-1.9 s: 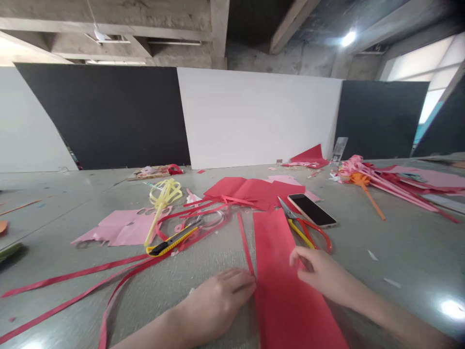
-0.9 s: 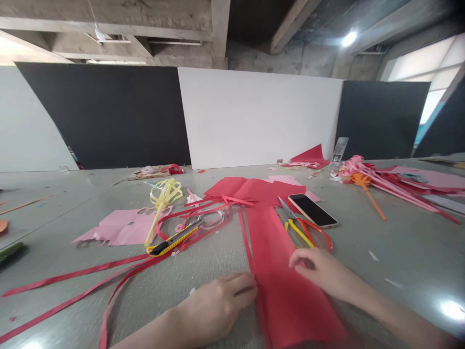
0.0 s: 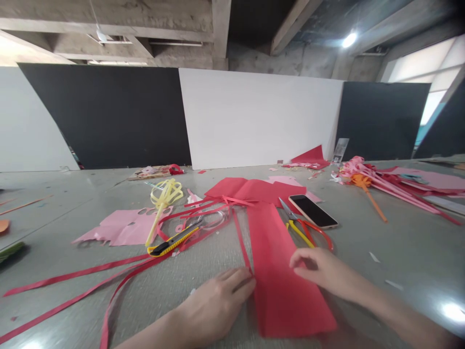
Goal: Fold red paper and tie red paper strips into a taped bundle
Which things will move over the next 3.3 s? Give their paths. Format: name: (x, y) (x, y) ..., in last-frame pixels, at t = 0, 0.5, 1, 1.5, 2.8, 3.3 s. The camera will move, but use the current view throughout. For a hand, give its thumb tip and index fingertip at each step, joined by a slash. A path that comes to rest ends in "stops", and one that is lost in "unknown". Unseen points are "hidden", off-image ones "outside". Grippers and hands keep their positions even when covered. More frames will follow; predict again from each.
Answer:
red paper strip: (243, 246) (246, 248) (248, 248) (246, 248) (250, 251) (253, 250)
left hand: (242, 296)/(262, 286) (246, 302)/(263, 300) (245, 303)/(263, 300) (248, 304)/(264, 300) (251, 312)/(264, 307) (253, 317)/(265, 315)
right hand: (297, 268)/(293, 272) (297, 263)/(294, 268) (303, 271)/(299, 275) (298, 267)/(294, 270) (314, 286)/(304, 288) (315, 292)/(305, 291)

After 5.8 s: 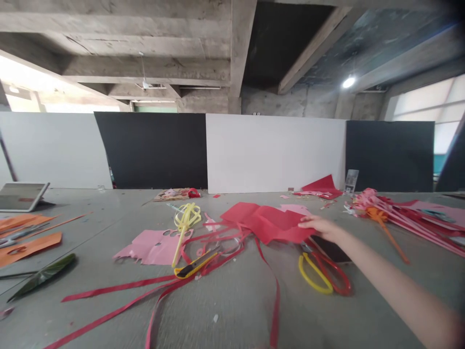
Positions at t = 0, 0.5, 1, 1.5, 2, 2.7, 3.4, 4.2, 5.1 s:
folded red paper sheet: (285, 225) (281, 197) (277, 226) stops
white tape roll: (230, 245) (230, 245) (230, 245) (225, 246) (230, 245) (280, 235) (290, 309) (305, 315) (310, 319)
red paper strip: (277, 286) (277, 286) (277, 286) (277, 286) (277, 286) (277, 286) (277, 286) (277, 286) (264, 294)
right hand: (298, 219)/(297, 221) (304, 208)/(295, 202) (262, 225)/(262, 223) (231, 248)/(231, 247) (234, 238)/(234, 237) (271, 217)/(274, 218) (286, 342)/(272, 294) (289, 348)/(286, 336) (287, 329)/outside

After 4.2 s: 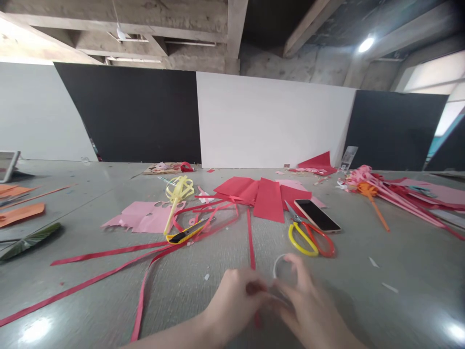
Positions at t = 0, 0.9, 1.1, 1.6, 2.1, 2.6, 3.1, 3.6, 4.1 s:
left hand: (261, 296)/(270, 303) (256, 320)/(264, 327) (254, 317)/(260, 327) (252, 317)/(260, 307) (258, 298)/(267, 301) (266, 281)/(259, 290) (268, 287)/(263, 293) (267, 297)/(265, 304) (265, 302)/(268, 310)
right hand: (272, 300)/(270, 291) (271, 286)/(273, 304) (271, 287)/(274, 305) (275, 282)/(279, 302) (268, 302)/(267, 316) (270, 293)/(265, 305) (274, 288)/(267, 291) (277, 298)/(269, 271) (273, 303)/(266, 270)

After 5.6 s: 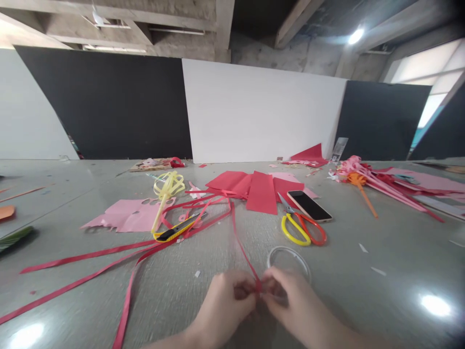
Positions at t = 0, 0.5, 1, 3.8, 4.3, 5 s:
red paper strip: (242, 247) (239, 248) (240, 249) (243, 232) stops
red paper strip: hidden hidden hidden (192, 191) (187, 143) (256, 257)
left hand: (255, 299)/(260, 301) (252, 299)/(256, 315) (253, 303)/(253, 309) (194, 189)/(193, 186) (190, 147)/(189, 147) (241, 267)/(243, 260)
right hand: (270, 296)/(261, 289) (269, 292)/(266, 301) (273, 297)/(270, 310) unknown

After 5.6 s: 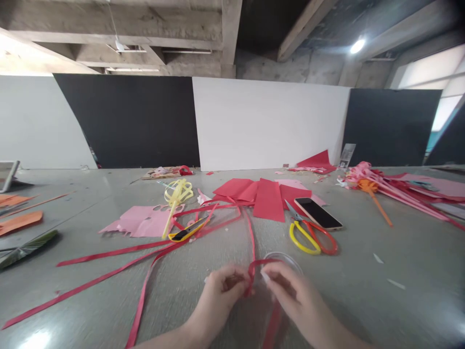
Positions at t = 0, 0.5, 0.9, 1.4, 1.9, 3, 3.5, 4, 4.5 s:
red paper strip: (266, 262) (275, 246) (268, 240) (272, 242) stops
left hand: (251, 283)/(252, 284) (240, 266)/(241, 258) (250, 282)/(255, 282) (252, 293)/(251, 270) (251, 295)/(249, 279) (254, 300)/(251, 285) (256, 300)/(252, 286) (252, 301)/(250, 280) (252, 304)/(258, 318)
right hand: (270, 280)/(262, 276) (321, 226)/(321, 222) (292, 261)/(283, 263) (267, 290)/(263, 299) (267, 301)/(258, 262) (265, 304)/(256, 265) (265, 304)/(253, 267) (269, 302)/(259, 279) (271, 302)/(264, 307)

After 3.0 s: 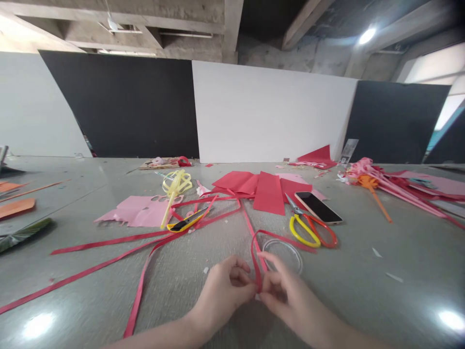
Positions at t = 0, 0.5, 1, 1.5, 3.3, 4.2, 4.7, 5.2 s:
red paper strip: (270, 234) (270, 234) (271, 234) (272, 236) (249, 168) (255, 229) stops
left hand: (254, 291)/(251, 276) (256, 291)/(252, 277) (252, 291)/(250, 271) (252, 295)/(258, 309) (255, 179)/(256, 186) (219, 198)/(216, 196) (196, 180)/(193, 177) (195, 167)/(195, 168)
right hand: (264, 295)/(256, 257) (264, 294)/(253, 259) (268, 293)/(259, 270) (271, 293)/(264, 298) (262, 314)/(269, 334) unknown

